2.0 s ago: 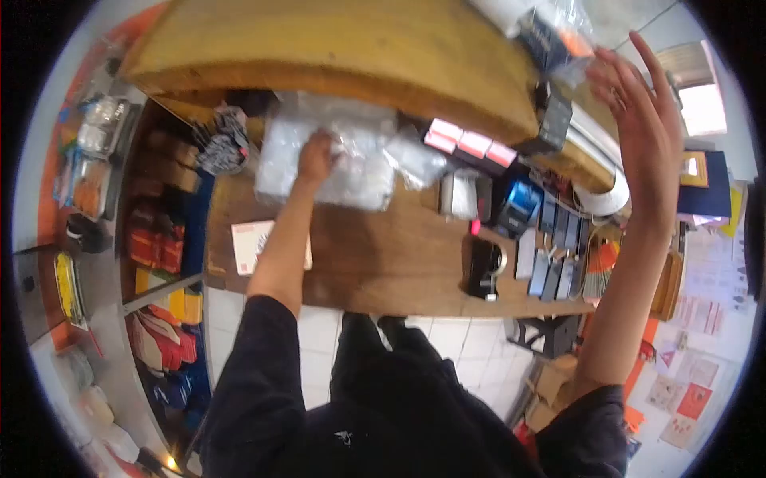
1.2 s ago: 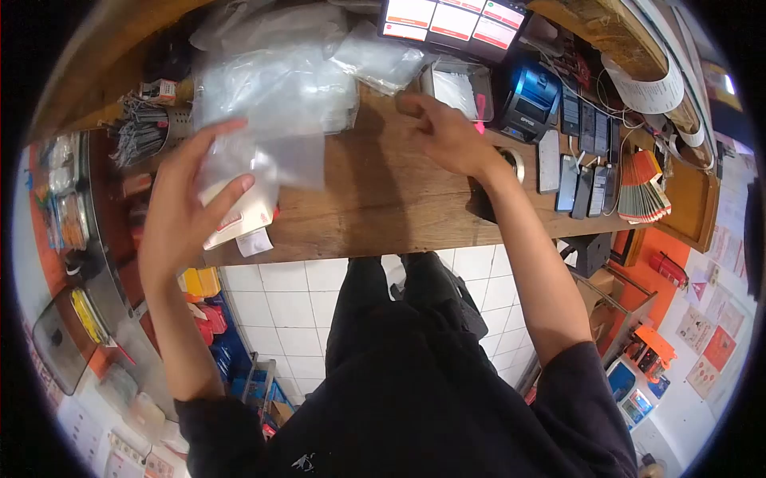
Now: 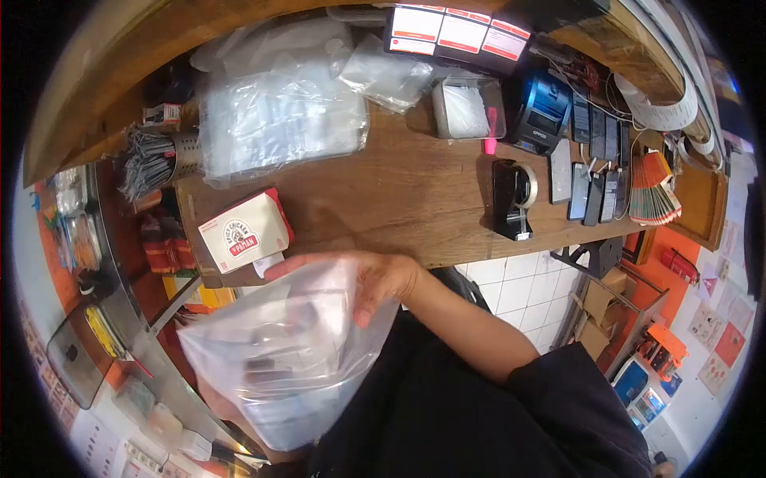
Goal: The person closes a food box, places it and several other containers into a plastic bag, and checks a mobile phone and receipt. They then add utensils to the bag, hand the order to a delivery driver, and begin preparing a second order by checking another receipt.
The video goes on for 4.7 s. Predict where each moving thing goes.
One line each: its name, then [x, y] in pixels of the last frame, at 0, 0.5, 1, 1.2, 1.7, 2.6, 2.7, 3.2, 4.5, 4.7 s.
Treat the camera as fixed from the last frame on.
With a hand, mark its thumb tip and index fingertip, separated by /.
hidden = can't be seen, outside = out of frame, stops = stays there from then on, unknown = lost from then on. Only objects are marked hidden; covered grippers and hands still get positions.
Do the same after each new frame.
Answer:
red and cream food box: [245, 231] [245, 231] [245, 231] [245, 231] [245, 231] [245, 231] [245, 231] [245, 231] [371, 296] [385, 299]
clear plastic bag: [291, 349] [319, 278] [405, 285] [378, 290] [412, 269] [397, 264] [396, 273] [368, 282] [472, 253] [410, 272]
left hand: [223, 363]/[232, 342] [223, 304]/[225, 277] [403, 334]/[386, 313] [279, 298]/[264, 294] [369, 284]/[343, 224] [332, 309]/[323, 257] [333, 311]/[323, 262] [309, 311]/[300, 273] [371, 277]/[368, 235] [344, 310]/[343, 255]
right hand: [366, 315]/[282, 258] [414, 258]/[401, 243] [386, 342]/[386, 315] [476, 283]/[492, 266] [445, 302]/[442, 279] [464, 77]/[465, 55] [461, 71]/[465, 51] [387, 108]/[387, 79] [404, 355]/[431, 221] [411, 324]/[410, 256]

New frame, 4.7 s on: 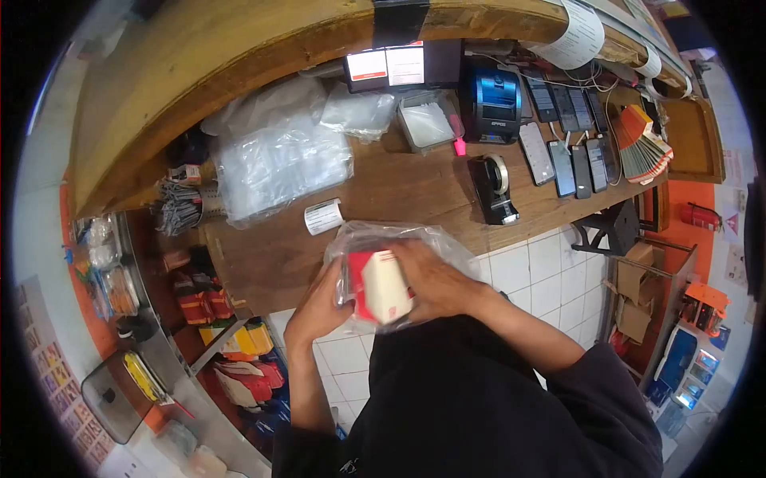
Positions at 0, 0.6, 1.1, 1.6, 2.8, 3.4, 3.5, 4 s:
red and cream food box: [381, 287] [387, 261] [371, 261] [371, 261] [371, 261] [370, 254] [373, 252] [381, 256]
clear plastic bag: [401, 263] [367, 285] [352, 282] [360, 278] [349, 287] [365, 259] [349, 278] [359, 269]
left hand: [350, 305]/[342, 257] [314, 323]/[301, 275] [302, 335]/[301, 283] [307, 338]/[304, 291] [310, 355]/[277, 300] [380, 269]/[364, 245] [368, 262]/[365, 242] [383, 258]/[379, 256]
right hand: [408, 307]/[391, 243] [379, 281]/[361, 260] [404, 315]/[389, 297] [356, 128]/[352, 124] [461, 332]/[424, 318] [358, 286]/[358, 264] [359, 299]/[351, 266] [421, 129]/[424, 125]

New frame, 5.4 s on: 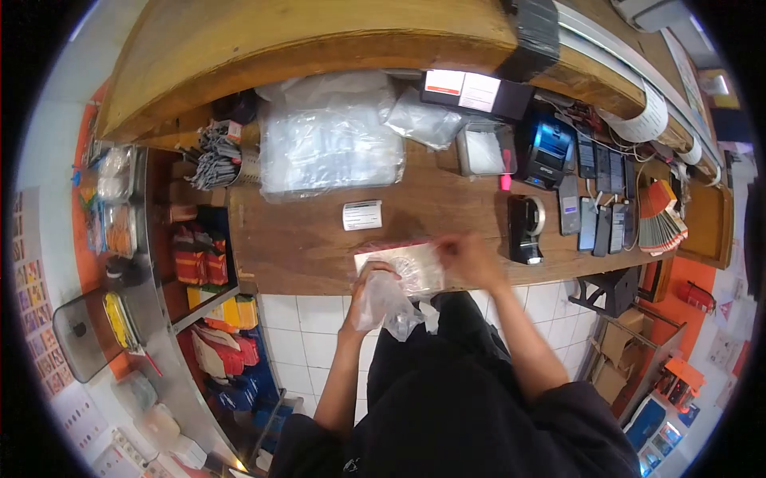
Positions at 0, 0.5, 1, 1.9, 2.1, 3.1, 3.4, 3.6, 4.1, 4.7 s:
clear plastic bag: [395, 290] [390, 287] [402, 291] [410, 282] [412, 282] [413, 270] stops
small white order slip: [361, 215] [361, 215] [361, 215] [361, 215] [361, 215] [349, 237] [312, 293] [415, 342] [574, 304] [569, 219]
left hand: [393, 294]/[393, 280] [380, 291]/[375, 279] [390, 303]/[388, 290] [396, 301]/[395, 291] [392, 299]/[393, 292] [331, 226]/[340, 221] [279, 282]/[283, 293] [389, 316]/[382, 339] [585, 289]/[581, 283] [520, 227]/[510, 216]
right hand: [443, 251]/[438, 247] [405, 289]/[396, 276] [397, 289]/[399, 281] [413, 294]/[410, 288] [414, 296]/[411, 292] [562, 230]/[574, 216] [565, 220]/[574, 210] [557, 261]/[552, 241] [591, 294]/[566, 298] [628, 226]/[614, 219]

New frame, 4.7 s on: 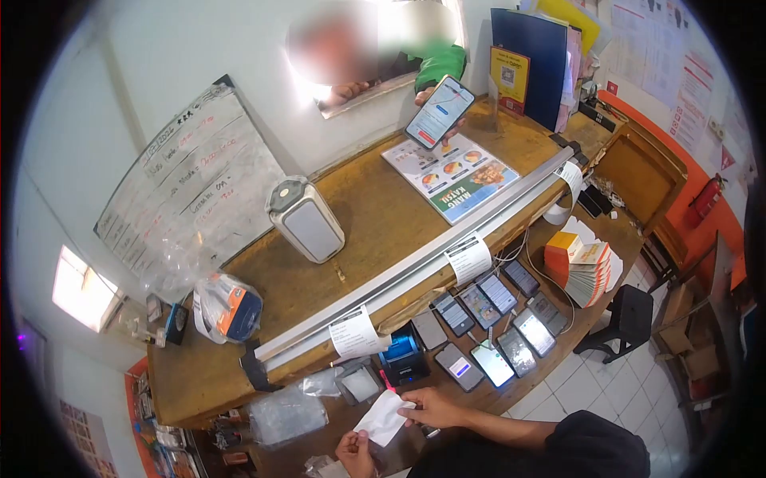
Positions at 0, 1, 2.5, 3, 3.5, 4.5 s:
small white order slip: [384, 418] [349, 462] [378, 460] outside [411, 463] [460, 402]
bagged dark blue and orange box with receipt: [227, 307] [237, 307] [423, 141] [423, 141] hidden hidden
white printed receipt: [468, 257] [468, 257] [468, 257] [468, 257] [434, 435] [436, 464]
left hand: [362, 435]/[359, 430] [351, 447]/[344, 448] [374, 459]/[382, 452] outside [430, 428]/[425, 422] [439, 456]/[436, 451]
right hand: [397, 413]/[395, 410] [189, 288]/[200, 274] [400, 357]/[398, 347] [490, 273]/[493, 263] [449, 431]/[447, 427] [442, 450]/[443, 448]

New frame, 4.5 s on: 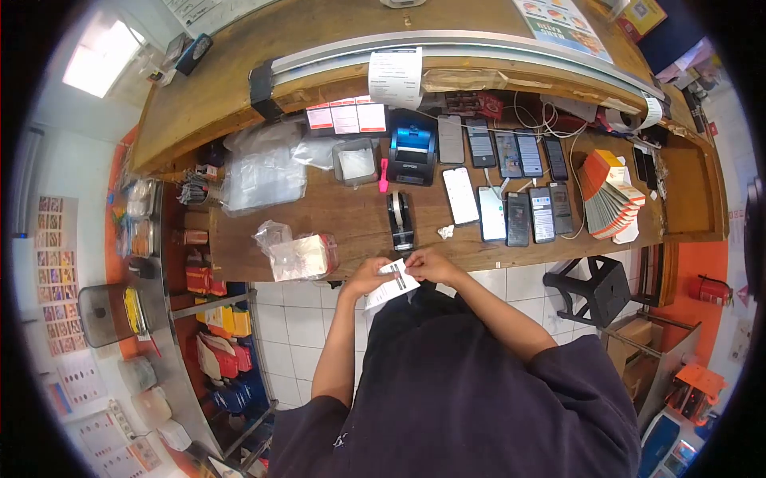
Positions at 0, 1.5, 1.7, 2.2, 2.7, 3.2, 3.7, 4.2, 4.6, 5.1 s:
red and cream food box: [302, 257] [302, 257] [301, 250] [288, 264] [205, 91] [328, 5] stops
clear plastic bag: [292, 251] [292, 251] [296, 245] [278, 249] [213, 59] outside stops
small white order slip: [445, 232] [445, 232] [445, 232] [445, 232] [445, 232] [445, 232] [437, 239] [362, 276] [328, 324] hidden
white printed receipt: [390, 284] [316, 288] [306, 284] [307, 270] [229, 80] [285, 9] stops
left hand: [398, 276]/[397, 270] [286, 291]/[288, 289] [273, 276]/[271, 273] [263, 285]/[263, 284] [281, 359]/[279, 355] [340, 353]/[341, 349] [346, 345]/[344, 341] [353, 273]/[362, 265] [320, 319]/[337, 330] [367, 378]/[365, 378]
right hand: [405, 271]/[406, 269] [332, 287]/[339, 284] [315, 266]/[321, 257] [267, 259]/[275, 252] [152, 43]/[164, 54] [298, 85]/[300, 77] [439, 243]/[435, 234] [380, 274]/[371, 260] [425, 166]/[432, 149] [418, 132]/[424, 129]

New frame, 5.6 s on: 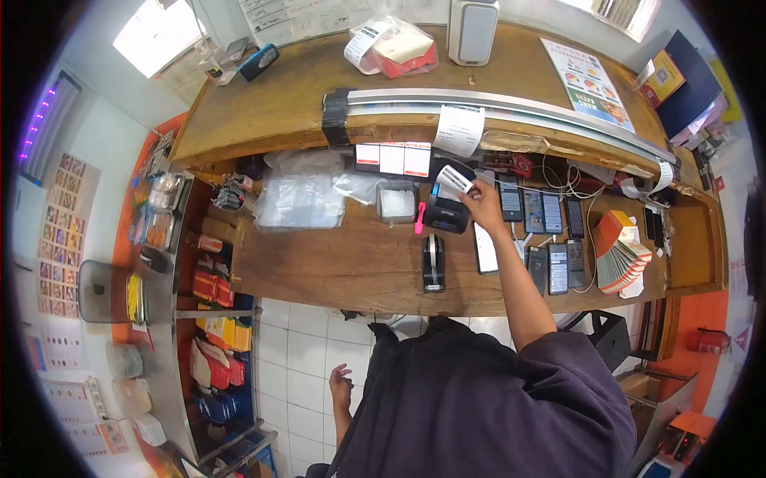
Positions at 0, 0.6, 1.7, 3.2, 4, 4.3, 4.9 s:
white printed receipt: [454, 183] [420, 233] [390, 130] [400, 126] stops
left hand: [346, 378]/[344, 367] [341, 364]/[343, 357] [324, 330]/[327, 324] [321, 348]/[323, 343] [345, 385]/[346, 379] [346, 389]/[347, 383] [304, 383]/[307, 378]
right hand: [459, 194]/[466, 191] [420, 250]/[422, 244] [395, 125]/[400, 108] [457, 205]/[466, 200] [455, 205]/[461, 200] [454, 204]/[461, 202] [438, 209]/[447, 208]

